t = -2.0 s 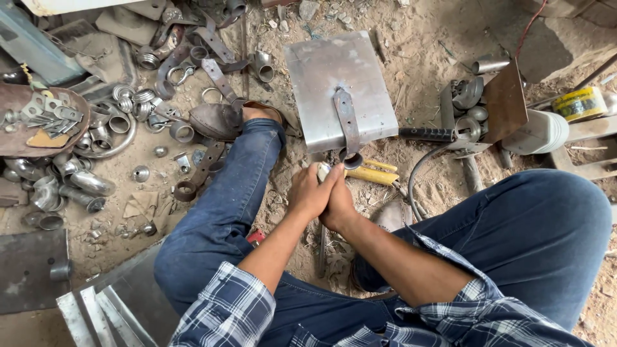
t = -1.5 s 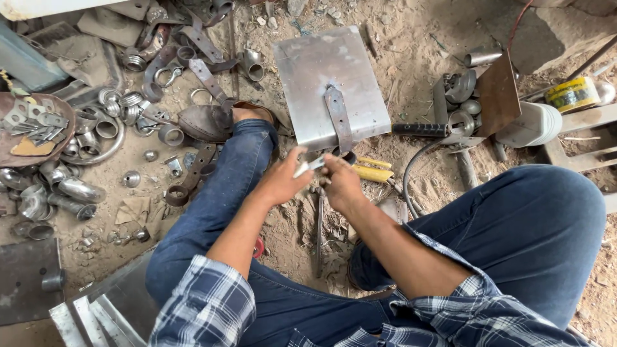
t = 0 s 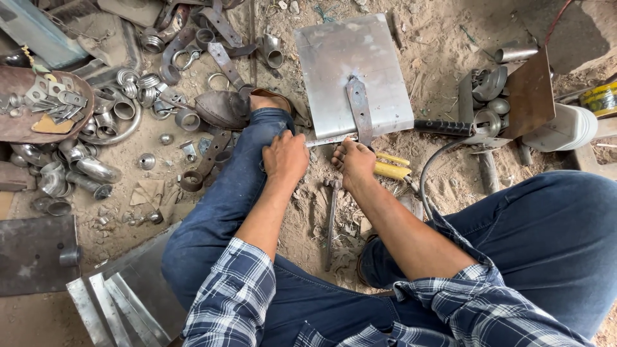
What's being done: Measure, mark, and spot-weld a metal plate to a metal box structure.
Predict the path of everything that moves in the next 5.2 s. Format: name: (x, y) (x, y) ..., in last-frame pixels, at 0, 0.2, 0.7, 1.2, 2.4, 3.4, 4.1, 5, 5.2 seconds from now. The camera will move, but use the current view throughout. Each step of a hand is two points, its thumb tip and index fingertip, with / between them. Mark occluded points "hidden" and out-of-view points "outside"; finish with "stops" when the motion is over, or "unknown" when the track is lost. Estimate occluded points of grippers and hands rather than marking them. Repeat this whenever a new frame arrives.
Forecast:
small white and blue tape measure: (307, 145) (308, 141) (393, 115) (489, 101) (467, 112) (485, 114) (320, 200) (269, 178) (273, 179)
left hand: (304, 148)/(299, 146) (304, 143)/(300, 142) (337, 110)/(342, 113) (337, 154)/(320, 151) (327, 138)/(321, 141) (321, 146)/(297, 138) (319, 167)/(319, 167) (295, 156)/(288, 166) (298, 156)/(293, 164)
right hand: (346, 139)/(342, 143) (339, 140)/(338, 142) (393, 119)/(383, 102) (480, 101)/(481, 98) (459, 112)/(461, 109) (468, 111)/(470, 108) (321, 170)/(310, 172) (324, 192)/(320, 191) (325, 194)/(323, 193)

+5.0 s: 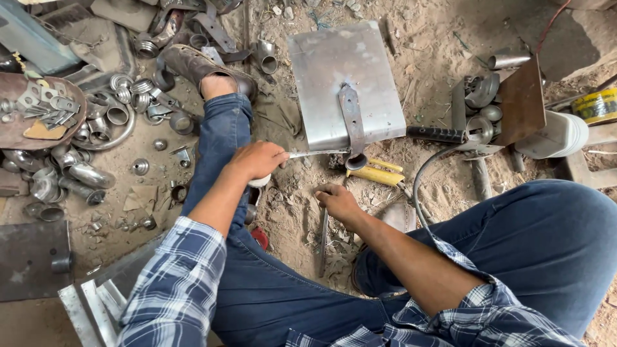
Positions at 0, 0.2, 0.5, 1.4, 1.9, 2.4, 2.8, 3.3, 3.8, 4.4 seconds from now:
small white and blue tape measure: (260, 179) (265, 181) (270, 180) (270, 199) (284, 226) (284, 226) hidden hidden hidden hidden
small metal-handled hammer: (324, 227) (324, 227) (324, 227) (328, 212) (320, 202) (307, 194) (306, 184) (318, 167) (319, 167) (308, 167)
bent steel plate with strap hinge: (346, 86) (346, 86) (346, 86) (346, 86) (346, 86) (327, 75) (324, 74) (329, 77) (328, 78) (328, 72)
left hand: (287, 158)/(281, 167) (290, 157)/(286, 165) (296, 157)/(292, 166) (304, 194)/(302, 175) (313, 167)/(300, 157) (317, 126)/(314, 126) (337, 117)/(279, 96) (342, 122)/(283, 91) (344, 122)/(283, 91) (329, 110)/(292, 101)
right hand: (317, 193)/(314, 192) (318, 195)/(317, 194) (323, 202)/(322, 203) (323, 222)/(325, 214) (316, 219)/(322, 213) (319, 214)/(333, 198) (331, 197)/(331, 189) (344, 185)/(344, 178) (352, 179)/(354, 178) (344, 184)/(347, 181)

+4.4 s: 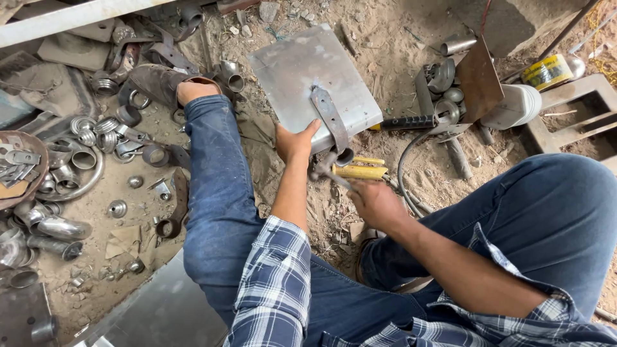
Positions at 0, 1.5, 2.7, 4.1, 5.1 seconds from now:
small metal-handled hammer: (336, 178) (326, 198) (352, 123) (347, 129) (320, 229)
left hand: (320, 124)/(280, 121) (315, 120)/(298, 119) (307, 118)/(297, 117) (304, 117)/(295, 118) (314, 153)/(261, 133)
right hand: (350, 193)/(351, 190) (347, 195)/(343, 193) (362, 140)/(355, 151) (360, 143)/(359, 156) (343, 241)/(333, 226)

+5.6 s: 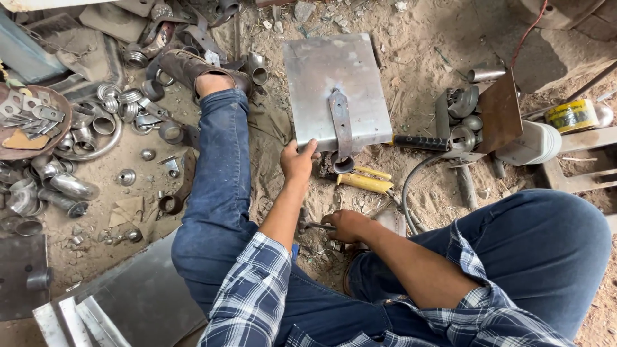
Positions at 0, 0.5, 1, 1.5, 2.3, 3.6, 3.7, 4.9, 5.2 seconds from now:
small metal-handled hammer: (317, 225) (317, 222) (323, 221) (325, 220) (324, 221) (321, 222) (321, 219) (291, 118) (291, 138)
left hand: (314, 141)/(311, 143) (314, 138)/(302, 140) (321, 139)/(323, 141) (319, 137)/(316, 151) (313, 136)/(316, 140) (302, 135)/(305, 134) (299, 134)/(301, 135) (295, 133)/(304, 134) (298, 135)/(310, 135)
right hand: (329, 239)/(323, 223) (329, 237)/(323, 222) (329, 237)/(323, 222) (331, 237)/(326, 222) (332, 238)/(328, 223) (338, 229)/(340, 224) (347, 221)/(352, 222) (347, 128)/(351, 120) (346, 139)/(342, 130)

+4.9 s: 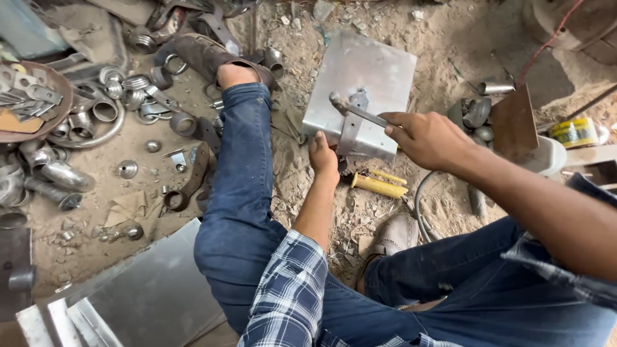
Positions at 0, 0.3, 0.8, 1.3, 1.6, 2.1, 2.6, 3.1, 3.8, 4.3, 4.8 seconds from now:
small white and blue tape measure: hidden hidden hidden (307, 259) (307, 259) (331, 226) (359, 186) (378, 179) (455, 158) (449, 155) (449, 152)
small metal-handled hammer: (362, 113) (357, 133) (395, 214) (378, 229) (374, 227) (392, 216) stops
left hand: (316, 132)/(322, 134) (319, 134)/(328, 135) (320, 135)/(325, 136) (332, 151)/(332, 154) (322, 220)/(308, 214) (323, 260)/(305, 253) (365, 200)/(365, 175) (373, 181)/(372, 168) (352, 166)/(348, 163) (355, 166)/(349, 155) (354, 167)/(349, 156)
right hand: (384, 128)/(383, 121) (379, 140)/(372, 131) (406, 212)/(408, 206) (389, 218)/(383, 212) (370, 236)/(362, 224) (371, 223)/(364, 209) (361, 168)/(349, 186) (385, 181)/(374, 169) (450, 160)/(450, 157) (445, 157)/(445, 154) (447, 155)/(447, 151)

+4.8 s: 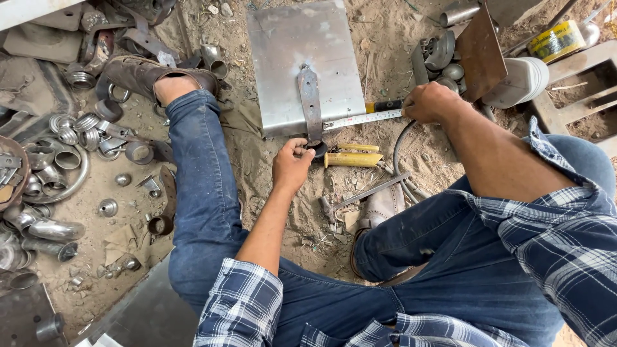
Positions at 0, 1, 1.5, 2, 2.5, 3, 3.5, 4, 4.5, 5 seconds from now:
small white and blue tape measure: (407, 112) (406, 123) (319, 176) (290, 176) (238, 142) (245, 139) stops
left hand: (312, 154)/(305, 144) (313, 164)/(308, 161) (293, 152)/(297, 149) (281, 147)/(284, 147) (236, 140)/(239, 140) (242, 137)/(245, 138) (242, 135)/(244, 135) (243, 135)/(246, 137) stops
right hand: (404, 117)/(405, 111) (397, 125)/(396, 122) (304, 158)/(302, 166) (292, 154)/(281, 152) (325, 140)/(321, 137) (327, 136)/(323, 130) stops

